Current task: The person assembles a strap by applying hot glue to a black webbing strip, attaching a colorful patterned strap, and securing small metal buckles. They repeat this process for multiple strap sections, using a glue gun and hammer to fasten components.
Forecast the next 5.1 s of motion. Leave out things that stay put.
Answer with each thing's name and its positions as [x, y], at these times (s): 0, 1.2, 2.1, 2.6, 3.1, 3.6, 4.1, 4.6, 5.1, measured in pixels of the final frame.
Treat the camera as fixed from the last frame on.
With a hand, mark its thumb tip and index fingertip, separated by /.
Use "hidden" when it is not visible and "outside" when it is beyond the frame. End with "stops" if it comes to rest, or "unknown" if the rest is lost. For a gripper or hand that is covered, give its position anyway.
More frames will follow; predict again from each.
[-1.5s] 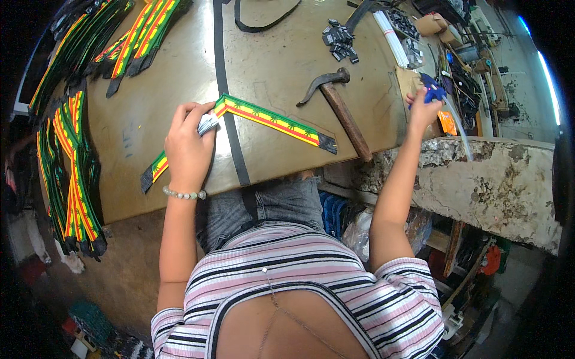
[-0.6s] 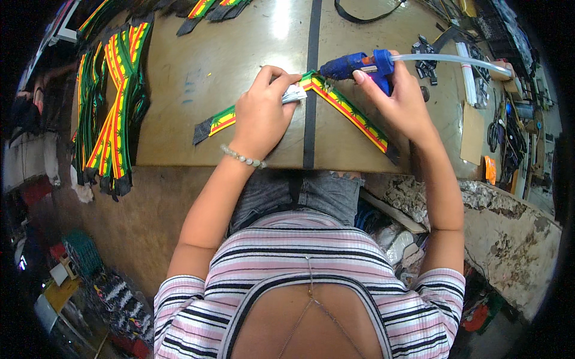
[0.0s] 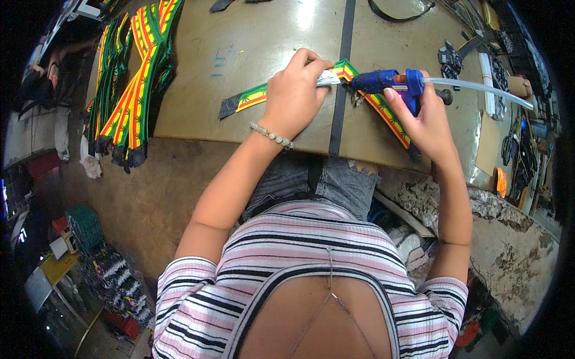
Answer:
blue hot glue gun: [391, 83] [495, 157] stops
V-shaped red, yellow and green strap: [344, 71] [340, 89] [345, 93] [343, 93] [345, 93] stops
black webbing strip: [345, 54] [345, 54] [345, 54] [345, 54] [350, 82] [349, 66] [350, 62] [352, 59] [352, 58]
bunch of black-and-white labels: [328, 79] [315, 98] [308, 93] [314, 88] [316, 96] [323, 98] [324, 99] [334, 102] [325, 105]
small black folded tag: hidden [448, 80] [339, 92] [336, 91] [340, 95] hidden hidden hidden hidden
left hand: [324, 85]/[330, 67] [316, 98]/[326, 81] [334, 95]/[321, 96] [336, 97]/[323, 88] [333, 97]/[331, 85] [333, 102]/[333, 91] [341, 100]/[336, 89] [337, 103]/[344, 82] [328, 107]/[337, 87]
right hand: [386, 93]/[401, 77] [447, 83]/[453, 85] [371, 121]/[370, 113] [366, 119]/[366, 115] [341, 153]/[337, 134] [349, 79]/[346, 77] [347, 82]/[345, 78] [358, 108]/[355, 91] [355, 127]/[346, 99]

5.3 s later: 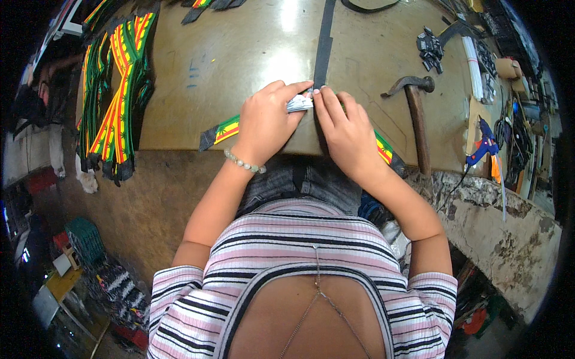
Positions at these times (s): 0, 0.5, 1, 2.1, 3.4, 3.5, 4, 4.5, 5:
blue hot glue gun: [485, 142] [485, 142] [485, 142] [485, 142] [485, 142] [485, 142] [499, 114] [386, 85] [386, 102]
wooden-handled hammer: [417, 118] [426, 101] [349, 120] [431, 108] stops
V-shaped red, yellow and green strap: [320, 95] [322, 94] [317, 95] [347, 113] [331, 96] stops
black webbing strip: [323, 56] [326, 47] [327, 46] [354, 82] [332, 103] stops
bunch of black-and-white labels: [300, 103] [291, 106] [293, 112] [321, 106] [314, 102] [314, 102] [311, 112] stops
left hand: [304, 105]/[310, 84] [292, 109]/[295, 93] [301, 115]/[297, 94] [330, 109]/[316, 104] [304, 103]/[323, 87] [307, 102]/[324, 86] [308, 111]/[319, 94] [315, 106]/[322, 95] [315, 106]/[321, 94]
right hand: [333, 117]/[316, 89] [423, 106]/[414, 118] [342, 129]/[356, 132] [339, 85]/[322, 72] [376, 171]/[380, 154] [471, 146]/[468, 159] [491, 106]/[496, 113] [381, 93]/[393, 74] [377, 111]/[393, 89]

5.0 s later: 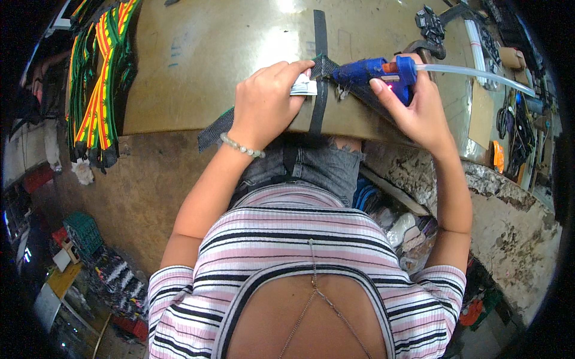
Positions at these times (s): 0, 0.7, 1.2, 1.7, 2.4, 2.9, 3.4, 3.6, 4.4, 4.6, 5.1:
blue hot glue gun: [382, 73] [498, 112] [492, 130] stops
black webbing strip: [322, 74] [338, 67] [338, 67] [338, 67] [338, 67] [338, 67] [338, 67] [338, 67] [338, 67] [339, 78] [334, 79]
bunch of black-and-white labels: [304, 85] [240, 68] [281, 74] [271, 82] [276, 86] [287, 80] [293, 98] [301, 83] [285, 77] [305, 93] [296, 62]
single black-and-white label: hidden hidden [321, 84] [332, 92] [333, 81] [338, 84] [338, 96] [335, 80] [326, 68] [327, 68] [334, 69]
left hand: [304, 80]/[312, 67] [268, 60]/[257, 26] [310, 66]/[301, 30] [312, 88]/[307, 77] [313, 84]/[314, 71] [320, 87]/[324, 89] [328, 100]/[319, 98] [323, 86]/[313, 79] [306, 81]/[297, 69] [305, 95]/[312, 83] [310, 72]/[300, 57]
right hand: [373, 85]/[390, 63] [494, 108]/[489, 108] [316, 107]/[318, 92] [337, 101]/[343, 96] [334, 91]/[332, 69] [351, 100]/[351, 76] [344, 102]/[338, 91] [339, 85]/[339, 86] [325, 70]/[339, 77] [326, 71]/[338, 76] [335, 77]/[353, 77]

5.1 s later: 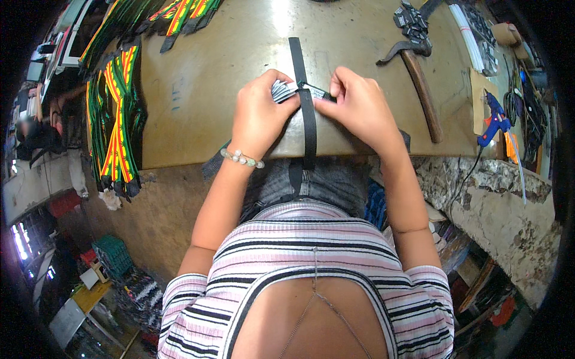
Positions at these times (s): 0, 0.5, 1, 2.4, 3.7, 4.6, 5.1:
wooden-handled hammer: [420, 86] [420, 86] [414, 78] [393, 98] stops
V-shaped red, yellow and green strap: [303, 90] [308, 90] [308, 103] [297, 106] hidden hidden hidden
black webbing strip: [306, 106] [304, 90] [298, 61] [293, 56] hidden hidden hidden
bunch of black-and-white labels: [283, 91] [296, 95] [305, 109] [277, 113] [254, 115] [290, 139] [261, 133]
single black-and-white label: [316, 92] [315, 101] [315, 101] [309, 106] hidden hidden hidden
black webbing strip: hidden outside outside outside [282, 34] [290, 56] [280, 75]
left hand: [297, 98]/[286, 85] [301, 103]/[292, 87] [305, 115]/[310, 91] [285, 107]/[286, 96] [276, 103]/[269, 79] [306, 135]/[298, 136] [290, 125]/[293, 121]
right hand: [321, 98]/[339, 95] [310, 69]/[299, 66] [411, 77]/[426, 73] [311, 118]/[318, 99] [286, 33]/[289, 37] outside [307, 121]/[290, 107]

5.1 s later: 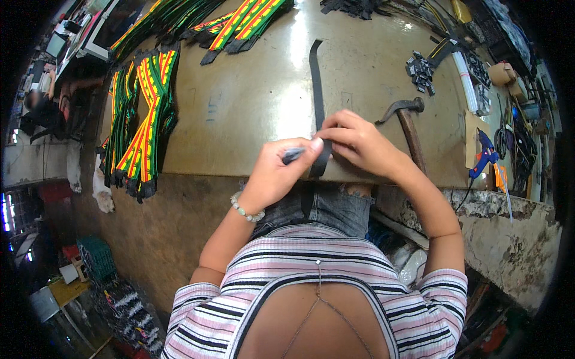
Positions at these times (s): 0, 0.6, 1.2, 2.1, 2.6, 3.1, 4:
blue hot glue gun: [485, 154] [485, 154] [485, 154] [492, 128] [379, 103] [373, 96] [489, 148]
bunch of black-and-white labels: [293, 155] [317, 188] [303, 199] [313, 186] [314, 188] [315, 189] [267, 15]
black webbing strip: [319, 108] [339, 97] [331, 97] [333, 99] [331, 100] [332, 97] [330, 90]
left hand: [321, 151]/[320, 149] [338, 182]/[335, 194] [327, 203]/[328, 203] [327, 185]/[328, 167] [326, 188]/[327, 170] [328, 187]/[329, 170] [277, 13]/[259, 6]
right hand: [330, 150]/[318, 136] [337, 34]/[340, 40] [332, 21]/[337, 12] [489, 131]/[488, 131] [380, 113]/[389, 92] [373, 106]/[382, 87] [478, 162]/[477, 178]

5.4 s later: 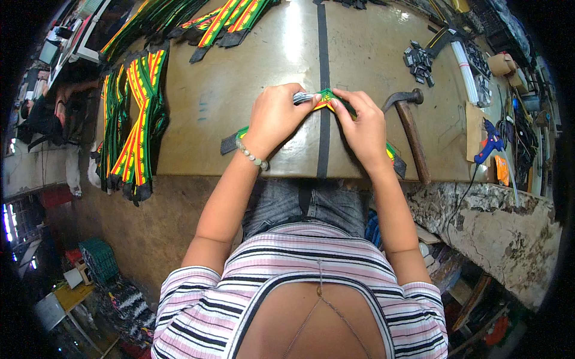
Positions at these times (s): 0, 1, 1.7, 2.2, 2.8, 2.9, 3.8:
blue hot glue gun: [491, 142] [491, 142] [382, 85] [367, 82] [366, 114] [373, 128] [490, 150]
bunch of black-and-white labels: [304, 98] [317, 105] [309, 101] [310, 99] [310, 99] [310, 100] [306, 110]
left hand: [319, 99]/[300, 102] [311, 110]/[324, 99] [314, 104]/[313, 94] [314, 104]/[313, 95] [314, 103]/[313, 94] [313, 102]/[313, 94] [310, 113]/[310, 103]
right hand: [334, 103]/[336, 94] [463, 127]/[470, 138] [385, 95]/[393, 75] [366, 90]/[380, 69] [362, 123]/[373, 97] [382, 125]/[386, 106] [410, 65]/[420, 71]

